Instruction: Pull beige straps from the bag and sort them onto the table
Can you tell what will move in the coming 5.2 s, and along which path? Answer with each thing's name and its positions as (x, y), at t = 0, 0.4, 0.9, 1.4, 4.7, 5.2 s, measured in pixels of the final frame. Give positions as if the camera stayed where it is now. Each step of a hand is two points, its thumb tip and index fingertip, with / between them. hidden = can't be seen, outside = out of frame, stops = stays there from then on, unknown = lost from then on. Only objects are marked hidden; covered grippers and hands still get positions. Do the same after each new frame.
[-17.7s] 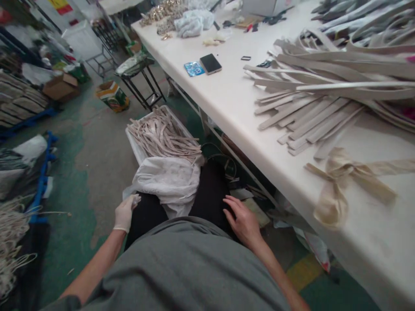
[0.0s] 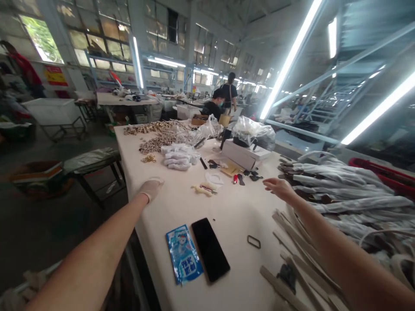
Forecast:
black cylindrical flask: hidden hidden (224, 140) (226, 139) outside hidden
left hand: (164, 183)/(164, 186) (160, 180)/(162, 180) (158, 178)/(160, 177) (157, 182)/(159, 181) unknown
right hand: (262, 182)/(261, 183) (250, 168)/(248, 169) (223, 141)/(224, 134) (223, 134)/(230, 128) outside unknown

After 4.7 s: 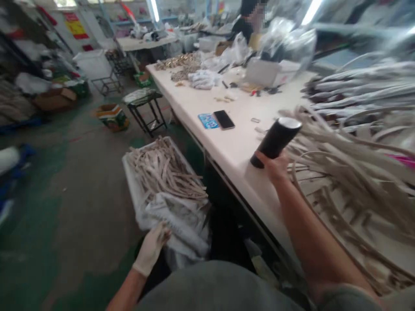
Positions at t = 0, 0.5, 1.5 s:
black cylindrical flask: (275, 143) (287, 176) (242, 233)
left hand: (165, 227)/(169, 226) (196, 237)/(199, 232) (192, 267)/(179, 262)
right hand: (256, 151)/(268, 149) (254, 199)/(271, 184) (235, 259)/(243, 236)

